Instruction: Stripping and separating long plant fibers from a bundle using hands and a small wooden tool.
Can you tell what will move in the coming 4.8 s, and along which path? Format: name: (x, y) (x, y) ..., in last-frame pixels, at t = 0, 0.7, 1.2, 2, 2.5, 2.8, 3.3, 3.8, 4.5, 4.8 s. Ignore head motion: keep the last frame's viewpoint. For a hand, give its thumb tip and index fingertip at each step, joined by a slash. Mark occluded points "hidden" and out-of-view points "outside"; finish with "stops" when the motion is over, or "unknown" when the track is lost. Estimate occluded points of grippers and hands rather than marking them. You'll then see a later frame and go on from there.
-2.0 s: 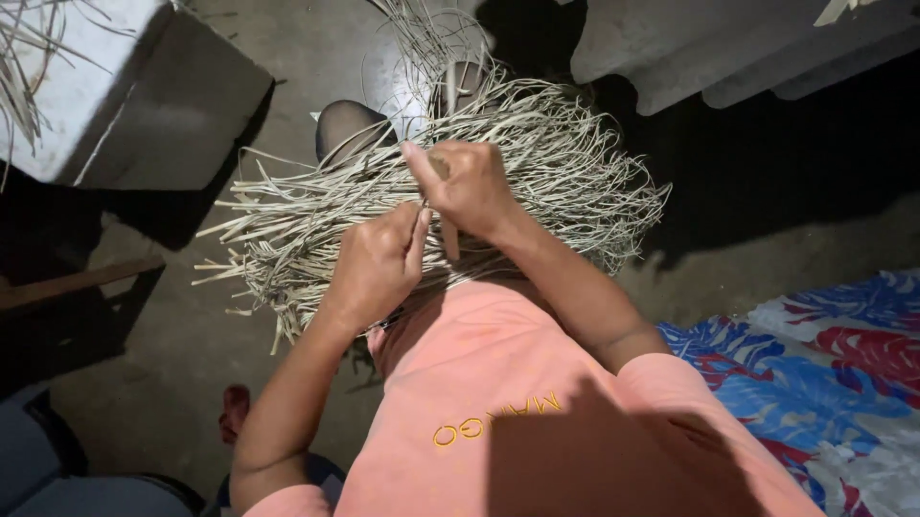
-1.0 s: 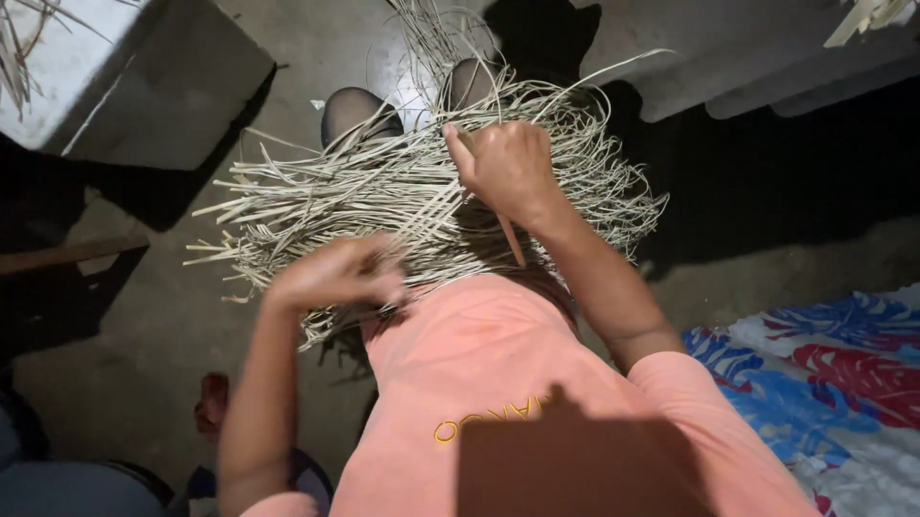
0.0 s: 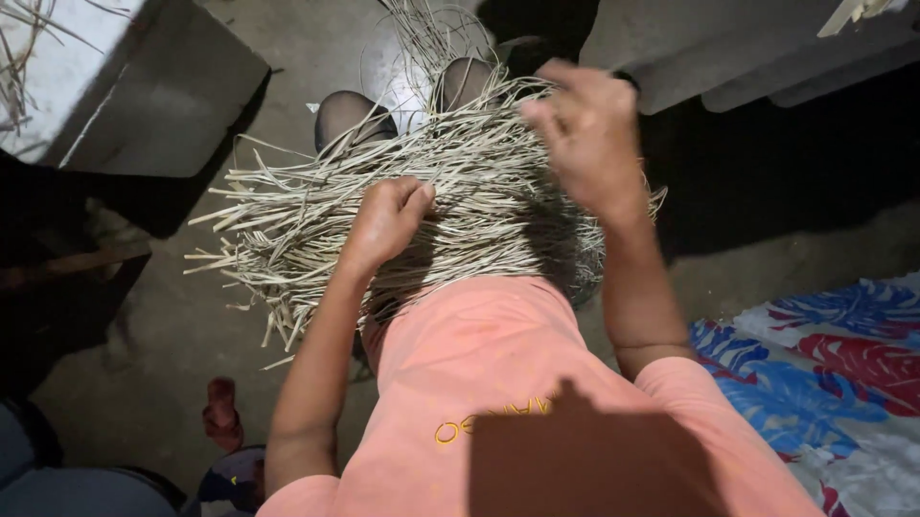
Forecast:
flat wooden scraping stick: (578, 151) (496, 182) (520, 171) (561, 117) (457, 223) (463, 217) (573, 121) (440, 237) (547, 157) (503, 207)
small bunch of long plant fiber strips: (474, 151) (468, 199) (459, 192) (484, 161) (432, 200) (441, 204) (466, 193) (413, 235) (411, 163) (411, 167)
left hand: (428, 191)/(421, 214) (459, 222)/(454, 238) (428, 231)/(423, 251) (423, 248)/(423, 268) (435, 216)/(431, 234) (444, 220)/(439, 236) (381, 265)/(389, 284) (404, 227)/(406, 235) (377, 213)/(391, 221) (379, 211)/(394, 222)
right hand: (521, 104)/(544, 117) (447, 117)/(462, 145) (479, 120)/(490, 151) (541, 45)/(562, 82) (416, 179)/(433, 184) (415, 164)/(452, 195) (569, 31)/(579, 73) (398, 194)/(412, 208) (593, 109)/(553, 147) (480, 180)/(484, 203)

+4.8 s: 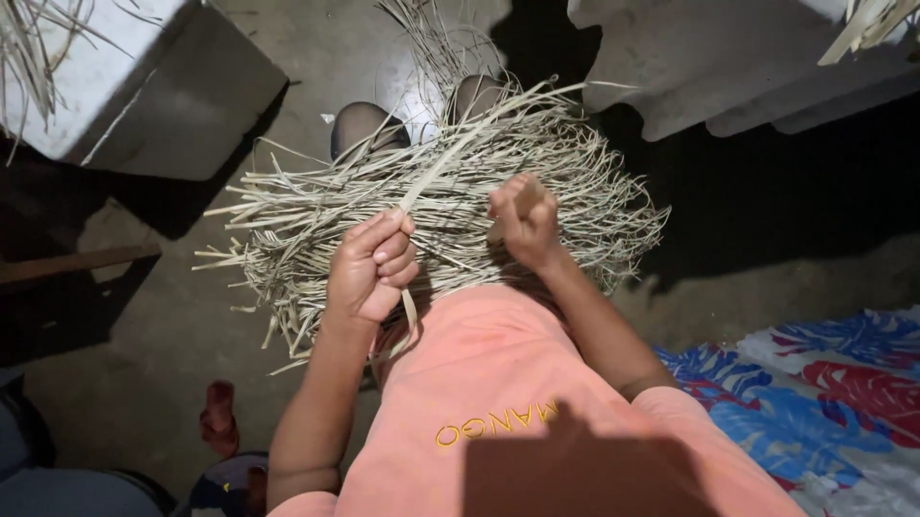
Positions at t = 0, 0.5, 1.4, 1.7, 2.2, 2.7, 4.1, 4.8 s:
flat wooden scraping stick: (515, 218) (489, 179) (417, 202) (489, 138) (477, 224) (518, 130) (499, 184) (481, 196)
small bunch of long plant fiber strips: (428, 175) (448, 208) (420, 240) (451, 214) (428, 220) (455, 221) (424, 201) (436, 219)
left hand: (395, 217)/(409, 228) (431, 247)/(447, 263) (417, 247)/(415, 255) (423, 262)/(429, 276) (410, 231)/(419, 238) (422, 281)/(430, 295) (412, 233)/(414, 235) (425, 233)/(422, 236)
right hand: (494, 191)/(496, 214) (465, 135)/(463, 156) (387, 208)/(402, 210) (463, 116)/(474, 117) (439, 192)/(429, 183) (498, 91)/(498, 129) (472, 158)/(453, 176) (452, 168)/(431, 175)

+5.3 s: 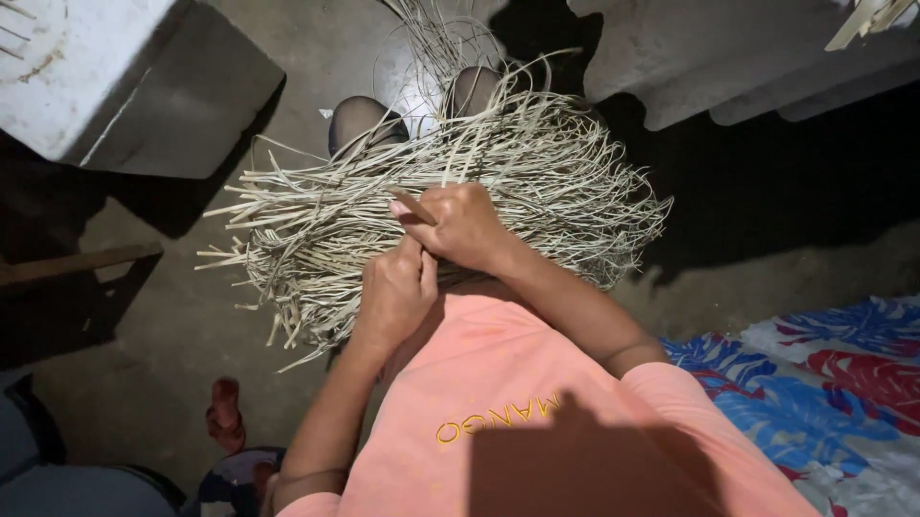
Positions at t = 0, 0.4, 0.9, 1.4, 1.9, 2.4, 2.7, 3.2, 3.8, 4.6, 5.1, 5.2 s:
flat wooden scraping stick: (425, 217) (428, 202) (485, 148) (451, 164) (479, 150) (560, 84) (450, 203) (533, 87) (449, 226) (519, 163) (478, 158) (535, 101)
small bunch of long plant fiber strips: (427, 241) (429, 242) (402, 234) (450, 204) (468, 213) (470, 172) (446, 226) (478, 216) (428, 236) (441, 198) (436, 226) (453, 221)
left hand: (427, 256)/(424, 259) (426, 256)/(428, 274) (321, 308)/(319, 307) (451, 215)/(450, 221) (465, 233)/(469, 253) (418, 255)/(417, 273) (439, 246)/(435, 258) (434, 304)/(442, 298) (426, 245)/(431, 261) (401, 250)/(412, 259) (413, 276)/(421, 285) (403, 302)/(413, 317)
right hand: (392, 217)/(423, 230) (395, 192)/(427, 209) (463, 117)/(481, 148) (434, 169)/(465, 179) (452, 138)/(482, 168) (528, 75)/(532, 80) (438, 218)/(430, 201) (516, 50)/(562, 47) (414, 205)/(432, 205) (513, 115)/(514, 109) (454, 115)/(470, 152) (517, 48)/(557, 46)

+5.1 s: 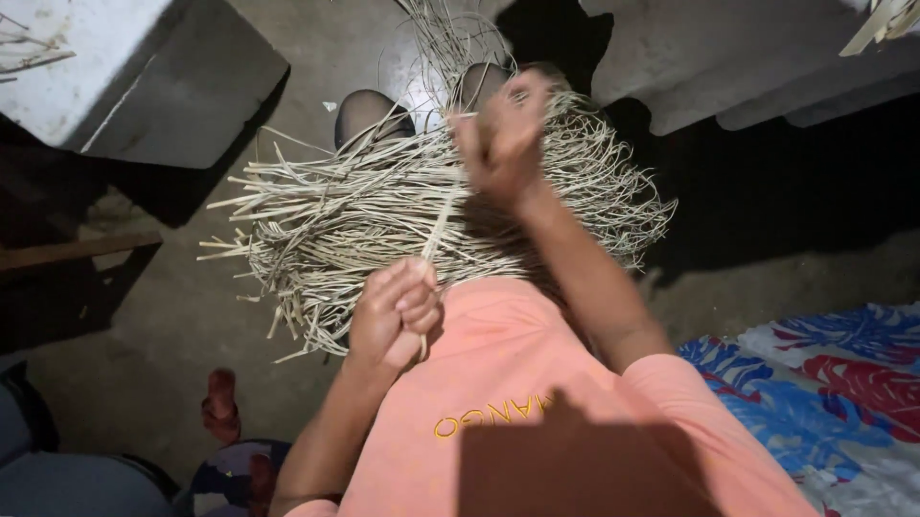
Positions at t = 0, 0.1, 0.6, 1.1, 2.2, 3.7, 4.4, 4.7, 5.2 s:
flat wooden scraping stick: (484, 155) (542, 99) (452, 240) (565, 87) (437, 266) (442, 200) (440, 153) (470, 130) (444, 164)
small bunch of long plant fiber strips: (441, 223) (459, 217) (436, 248) (456, 199) (423, 264) (405, 226) (416, 229) (392, 225) (444, 202)
left hand: (418, 272)/(426, 281) (407, 298)/(417, 313) (417, 248)/(429, 255) (405, 282)/(409, 281) (406, 265)/(411, 274) (398, 254)/(399, 274) (390, 287)/(401, 303) (322, 294)/(310, 284) (440, 213)/(440, 237)
right hand: (462, 112)/(477, 149) (526, 46)/(566, 44) (411, 198)/(431, 222) (551, 48)/(574, 45) (389, 226)/(418, 244) (406, 184)/(402, 203) (410, 132)/(452, 170) (454, 113)/(479, 144) (423, 148)/(451, 173)

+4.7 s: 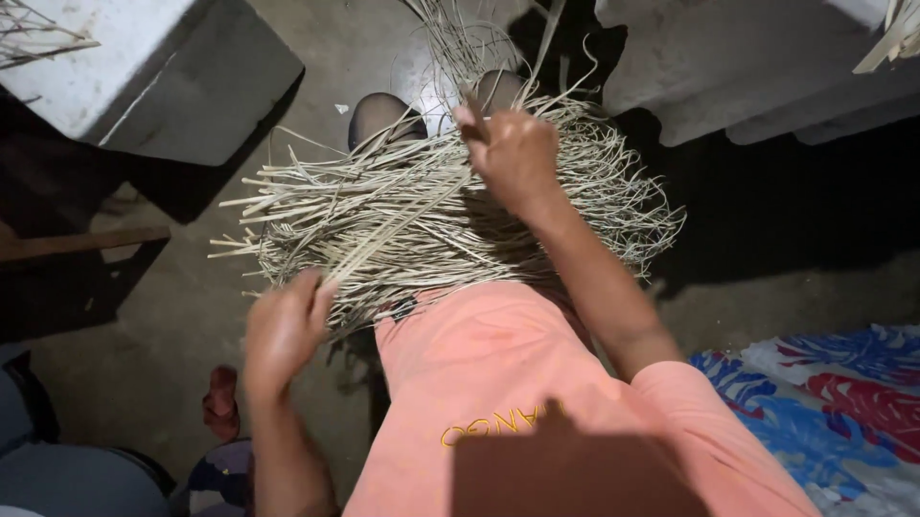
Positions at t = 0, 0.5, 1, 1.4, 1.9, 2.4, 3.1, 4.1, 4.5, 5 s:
flat wooden scraping stick: (483, 132) (457, 164) (548, 76) (445, 231) (491, 99) (491, 196) (568, 102) (561, 97) (466, 241) (564, 107)
small bunch of long plant fiber strips: (402, 224) (457, 203) (478, 193) (443, 235) (476, 215) (447, 218) (488, 216) (469, 214) (440, 252) (466, 206)
left hand: (332, 290)/(320, 279) (453, 213)/(451, 237) (419, 284)/(424, 306) (434, 256)/(432, 263) (451, 290)/(448, 309) (435, 242)/(443, 261) (427, 293)/(435, 326) (409, 296)/(419, 308) (423, 252)/(433, 261) (413, 284)/(417, 303)
right hand: (468, 114)/(491, 146) (437, 148)/(464, 174) (519, 65)/(545, 93) (417, 229)/(426, 220) (505, 85)/(502, 112) (455, 172)/(479, 183) (545, 60)/(569, 91) (548, 53)/(547, 97) (425, 200)/(438, 229) (548, 68)/(542, 101)

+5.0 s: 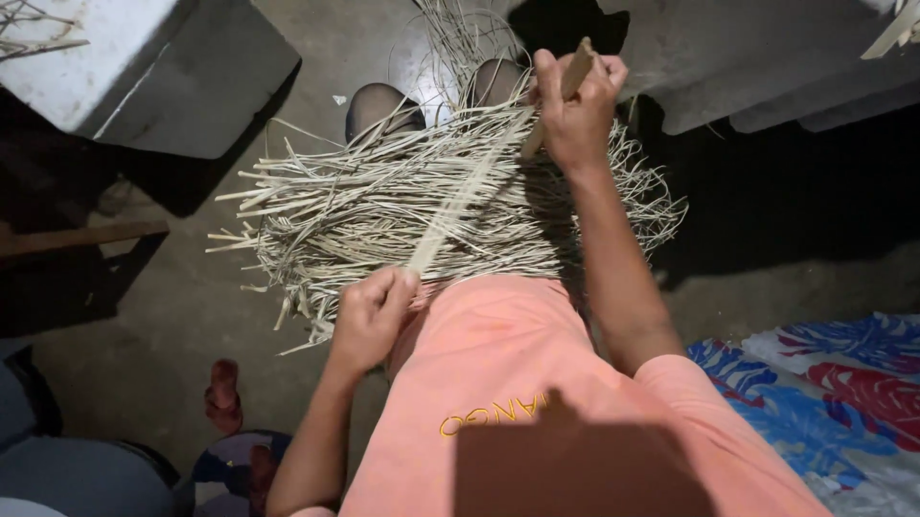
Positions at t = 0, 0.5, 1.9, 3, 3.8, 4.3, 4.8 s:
flat wooden scraping stick: (558, 98) (456, 164) (508, 184) (459, 236) (570, 98) (415, 222) (489, 132)
small bunch of long plant fiber strips: (460, 201) (446, 222) (443, 206) (421, 235) (457, 204) (417, 251) (411, 228)
left hand: (408, 281)/(413, 300) (437, 247)/(435, 269) (427, 237)/(425, 255) (406, 228)/(414, 239) (397, 279)/(410, 295) (415, 258)/(405, 280) (344, 296)/(332, 302)
right hand: (540, 58)/(535, 92) (427, 138)/(447, 180) (473, 153)/(471, 137) (409, 201)/(416, 215) (544, 64)/(556, 110) (389, 226)/(386, 209) (466, 122)/(465, 106)

